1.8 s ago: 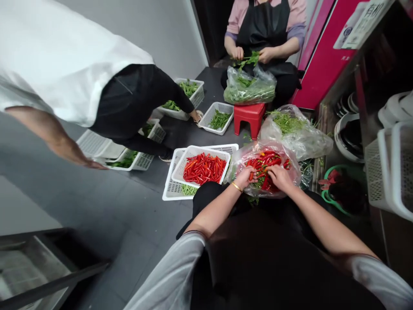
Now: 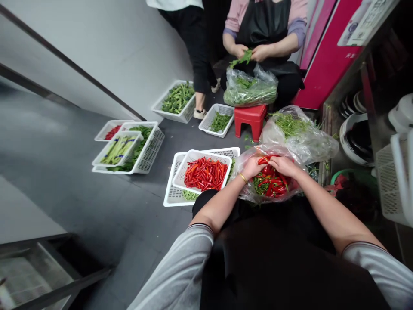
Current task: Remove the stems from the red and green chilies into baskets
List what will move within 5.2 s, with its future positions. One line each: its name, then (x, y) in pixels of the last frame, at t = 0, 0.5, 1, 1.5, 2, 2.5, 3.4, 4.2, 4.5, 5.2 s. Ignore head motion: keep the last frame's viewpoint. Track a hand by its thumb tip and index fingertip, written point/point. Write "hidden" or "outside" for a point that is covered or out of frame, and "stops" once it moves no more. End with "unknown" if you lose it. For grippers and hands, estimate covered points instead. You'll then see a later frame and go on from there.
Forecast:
handful of red chilies: (262, 161) (259, 162) hidden hidden hidden (253, 174) (255, 186) (250, 177) (259, 176) (260, 177)
left hand: (268, 165)/(270, 164) (263, 166)/(263, 160) (269, 174)/(271, 172) (271, 170)/(268, 167) (273, 174)/(269, 175) (261, 166)/(258, 164) (268, 182)/(266, 179) (256, 170)/(256, 171) (268, 179)/(267, 172) (269, 183)/(267, 174)
right hand: (269, 162)/(269, 165) (275, 172)/(277, 167) (283, 175)/(283, 177) (279, 171)/(283, 169) (276, 179)/(281, 181) (282, 179)/(281, 176) (277, 177)/(281, 175) (272, 186)/(276, 180) (268, 170)/(272, 172) (273, 193)/(273, 194)

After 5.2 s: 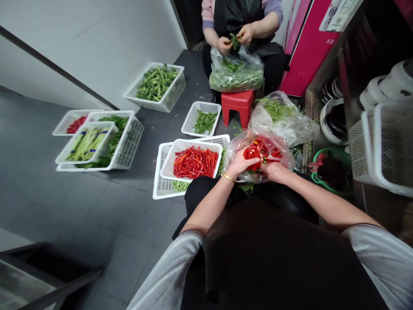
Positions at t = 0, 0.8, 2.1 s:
handful of red chilies: (252, 156) (251, 156) (186, 153)
left hand: (261, 160)/(258, 152) (260, 159)/(258, 151) (195, 145)/(193, 142)
right hand: (264, 172)/(264, 173) (257, 147)/(258, 152) (251, 159)/(253, 157)

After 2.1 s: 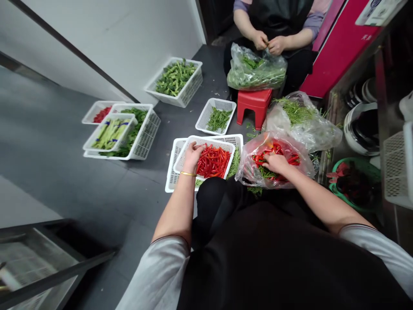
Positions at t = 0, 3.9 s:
clear plastic bag of red chilies: (274, 161) (280, 153)
left hand: (211, 145)/(209, 142) (236, 121)/(243, 116)
right hand: (265, 164)/(268, 161) (412, 92)/outside

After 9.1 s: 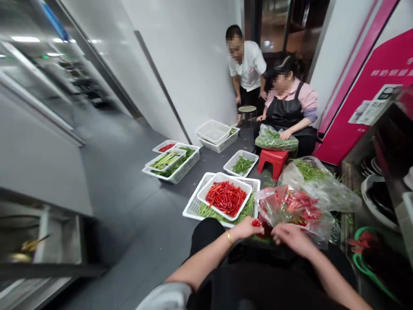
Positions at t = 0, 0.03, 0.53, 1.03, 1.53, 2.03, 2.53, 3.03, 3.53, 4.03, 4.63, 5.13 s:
clear plastic bag of red chilies: (294, 211) (293, 210) (292, 207) (289, 204) (286, 202) (289, 204) (293, 206) stops
handful of red chilies: (257, 223) (257, 222) (271, 212) (264, 206) (260, 205) (268, 206) (277, 207) (287, 209) (275, 209) (261, 184) (262, 202) (270, 215)
left hand: (264, 230)/(260, 234) (266, 230)/(263, 233) (271, 217)/(269, 215) (266, 208)/(265, 208) (265, 208)/(264, 207) unknown
right hand: (276, 226)/(275, 235) (280, 219)/(279, 226) (296, 209)/(292, 208) (304, 195)/(305, 187) (308, 216)/(305, 214) unknown

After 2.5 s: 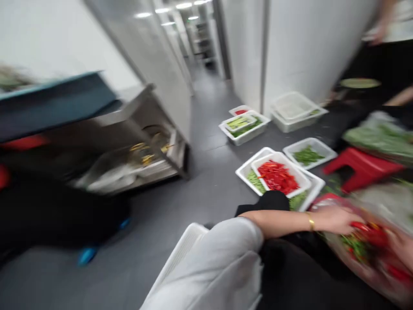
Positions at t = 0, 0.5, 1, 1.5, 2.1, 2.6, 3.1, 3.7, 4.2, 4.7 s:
clear plastic bag of red chilies: (368, 245) (368, 245) (368, 245) (368, 245) (368, 245) (368, 245) (368, 245) (360, 241) (368, 242) (368, 242)
handful of red chilies: (347, 230) (365, 242) (344, 230) (334, 192) (327, 211) (332, 230) (334, 234) (316, 207) (342, 228) (345, 225)

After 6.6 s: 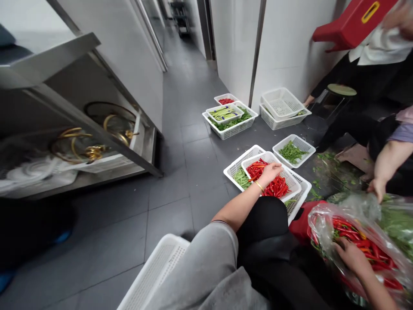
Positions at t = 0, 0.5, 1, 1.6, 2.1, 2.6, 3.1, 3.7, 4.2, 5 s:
clear plastic bag of red chilies: (358, 250) (358, 250) (356, 249) (362, 237) (360, 254) (346, 252) (404, 268) (370, 262) (363, 259) (360, 251)

